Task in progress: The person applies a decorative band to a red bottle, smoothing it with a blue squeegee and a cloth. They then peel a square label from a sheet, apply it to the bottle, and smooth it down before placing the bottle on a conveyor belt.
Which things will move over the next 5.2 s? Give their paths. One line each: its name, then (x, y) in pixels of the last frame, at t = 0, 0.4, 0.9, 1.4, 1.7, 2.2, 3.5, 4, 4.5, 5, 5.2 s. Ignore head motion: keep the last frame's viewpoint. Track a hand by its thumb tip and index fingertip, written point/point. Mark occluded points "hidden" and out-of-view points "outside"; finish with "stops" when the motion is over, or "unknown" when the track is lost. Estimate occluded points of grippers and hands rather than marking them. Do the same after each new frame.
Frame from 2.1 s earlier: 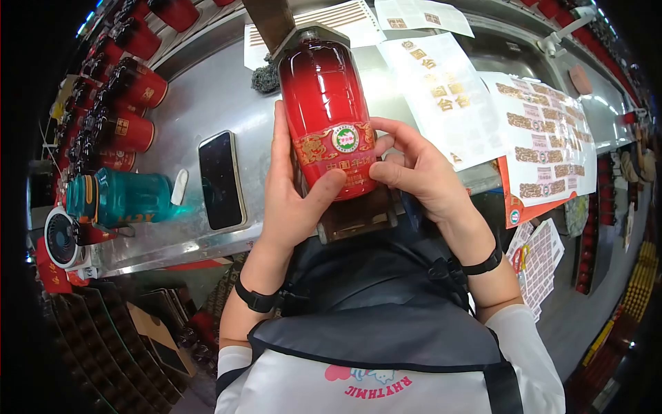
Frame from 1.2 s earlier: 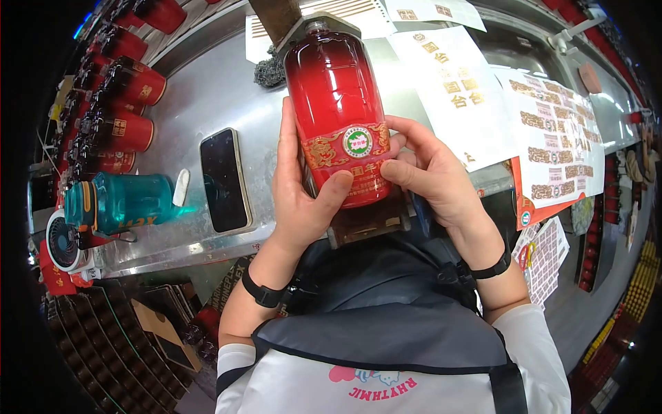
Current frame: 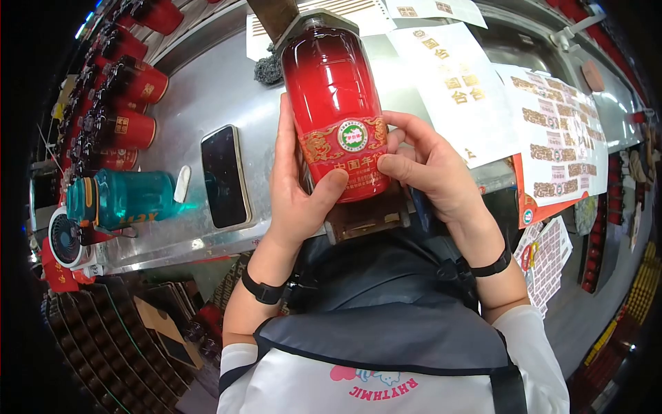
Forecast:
blue squeegee card: (422, 210) (422, 211) (421, 209) (419, 208) (419, 209) (422, 204) (419, 206) (419, 206) (427, 194) (417, 207) (417, 207)
left hand: (346, 167)/(288, 95) (345, 166)/(288, 96) (345, 166)/(290, 98) (337, 163)/(289, 97) (336, 161)/(289, 97) (303, 152)/(285, 98) (335, 164)/(287, 99) (337, 161)/(286, 100) (335, 162)/(289, 99) (341, 157)/(292, 95) (341, 155)/(295, 95)
right hand: (378, 164)/(374, 120) (375, 165)/(373, 121) (377, 163)/(374, 121) (376, 161)/(374, 121) (375, 161)/(373, 121) (383, 157)/(376, 124) (380, 161)/(375, 123) (379, 162)/(376, 123) (395, 144)/(382, 120) (372, 165)/(374, 116) (372, 164)/(374, 117)

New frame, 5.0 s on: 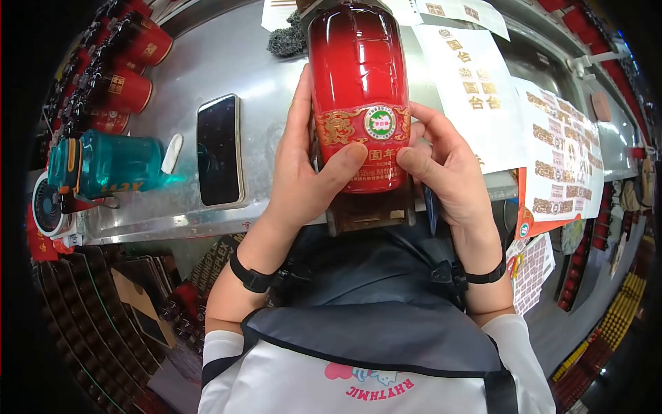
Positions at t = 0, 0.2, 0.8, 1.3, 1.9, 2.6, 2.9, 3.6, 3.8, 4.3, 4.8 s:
red glass bottle with decorative band: (359, 96) (359, 98) (359, 98) (361, 96) (350, 98) (344, 99) (346, 97) (351, 100) (358, 101) (356, 99) (349, 103)
blue squeegee card: (430, 207) (430, 208) (432, 211) (449, 150) (378, 178) (381, 177) (365, 202) (415, 155) (460, 144) (438, 149) (427, 170)
left hand: (363, 143)/(312, 69) (365, 142)/(316, 69) (370, 148)/(321, 71) (374, 151)/(317, 69) (383, 188)/(306, 69) (382, 187)/(303, 71) (381, 184)/(305, 72) (372, 187)/(304, 71) (368, 184)/(306, 75) stops
right hand: (392, 157)/(397, 106) (391, 156)/(397, 107) (389, 160)/(393, 108) (447, 150)/(451, 101) (411, 217)/(373, 188) (417, 208)/(368, 166) (406, 234)/(354, 196) (406, 166)/(410, 137) (445, 142)/(453, 124) (427, 160)/(427, 137) (415, 183)/(411, 162)

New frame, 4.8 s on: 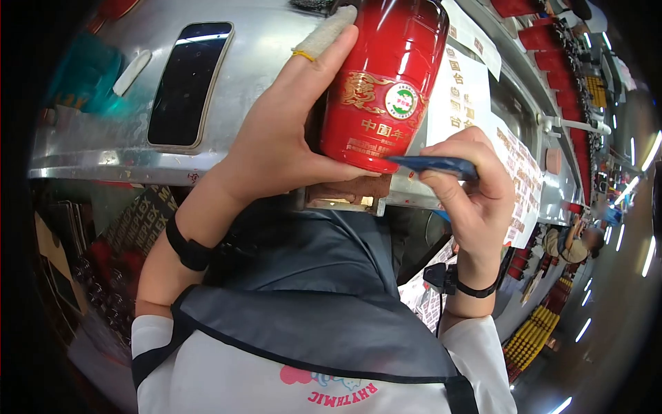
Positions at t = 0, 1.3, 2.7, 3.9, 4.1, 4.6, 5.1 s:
red glass bottle with decorative band: (385, 77) (385, 71) (396, 73) (391, 74) (392, 72) (390, 74) (410, 71)
blue squeegee card: (437, 167) (409, 160) (456, 148) (494, 125) (504, 91) (473, 86) (484, 96)
gold character label: (454, 67) (454, 67) (454, 67) (454, 67) (454, 67) (454, 67) (471, 65)
left hand: (359, 160)/(356, 28) (368, 157)/(371, 40) (369, 166)/(356, 36) (366, 176)/(365, 43) (363, 177)/(385, 57) (358, 174)/(374, 60) (391, 185)/(364, 15)
right hand: (418, 175)/(425, 154) (426, 185)/(420, 140) (447, 159)/(471, 139) (479, 139)/(492, 72) (511, 69)/(497, 69) (461, 61)/(475, 64) (488, 73)/(488, 75)

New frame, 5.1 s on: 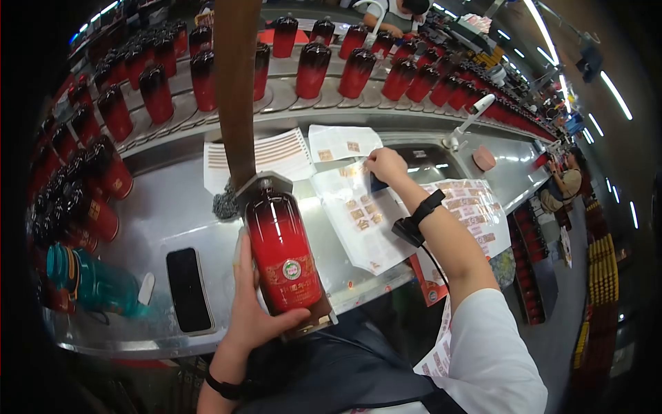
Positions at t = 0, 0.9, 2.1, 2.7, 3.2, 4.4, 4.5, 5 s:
blue squeegee card: (378, 182) (404, 174) (377, 240) (333, 251) (315, 241) (312, 238) (313, 235) (322, 236)
gold character label: (352, 171) (380, 160) (339, 228) (286, 252) (282, 237) stops
left hand: (306, 309)/(246, 235) (276, 239)/(247, 203) (249, 226)/(256, 205) (256, 230)/(254, 208) (294, 257)/(252, 215) (290, 252)/(252, 213) (290, 252)/(252, 212) (264, 213)/(257, 196)
right hand: (368, 165)/(370, 164) (393, 157)/(396, 159) (343, 208)/(334, 202) (290, 224)/(284, 223) (281, 216)/(274, 211) (279, 211)/(268, 199) (280, 210)/(270, 193) (280, 208)/(279, 181)

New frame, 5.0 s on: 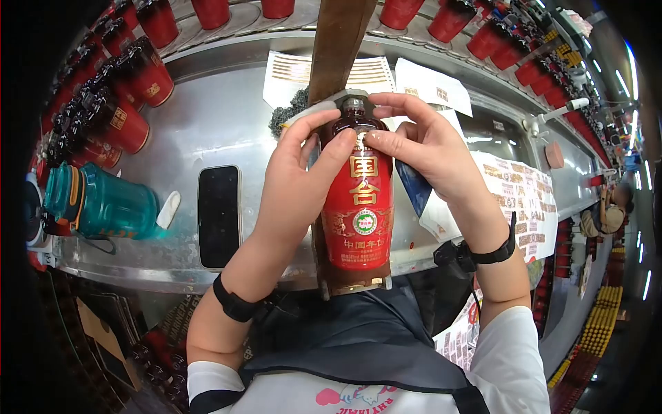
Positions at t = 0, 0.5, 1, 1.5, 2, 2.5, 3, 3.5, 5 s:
red glass bottle with decorative band: (358, 191) (359, 188) (357, 188) (355, 187) (352, 188) (351, 190) (348, 189) (349, 189) (344, 183)
blue squeegee card: (414, 186) (414, 187) (413, 186) (415, 122) (382, 113) (419, 117) (408, 212) (400, 219) (360, 179)
left hand: (349, 138)/(338, 116) (351, 134)/(345, 116) (350, 131)/(345, 116) (354, 144)/(343, 115) (353, 148)/(338, 119) (347, 140)/(336, 114) (346, 185)/(316, 133) (345, 187)/(316, 133) (365, 256)/(309, 161)
right hand: (373, 137)/(370, 104) (370, 138)/(367, 111) (371, 134)/(366, 111) (420, 92)/(403, 89) (374, 119)/(374, 96) (408, 117)/(417, 102) (381, 164)/(385, 157) (366, 185)/(384, 146) (388, 198)/(359, 166)

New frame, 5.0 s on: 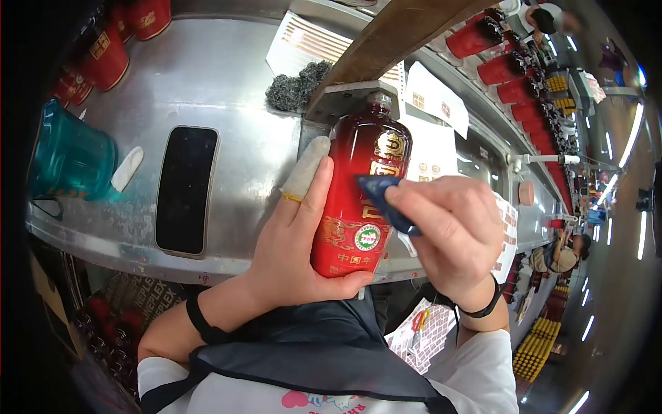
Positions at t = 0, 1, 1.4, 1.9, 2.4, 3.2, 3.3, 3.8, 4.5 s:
blue squeegee card: (389, 202) (403, 174) (403, 168) (409, 166) (399, 230) (377, 237) (379, 231) (383, 234) (418, 207)
right hand: (410, 229)/(399, 191) (422, 197)/(415, 160) (426, 187)/(417, 151) (426, 187)/(418, 154) (418, 244)/(409, 215) (403, 247)/(390, 220) (405, 247)/(393, 215) (406, 247)/(394, 220) (407, 221)/(413, 190)

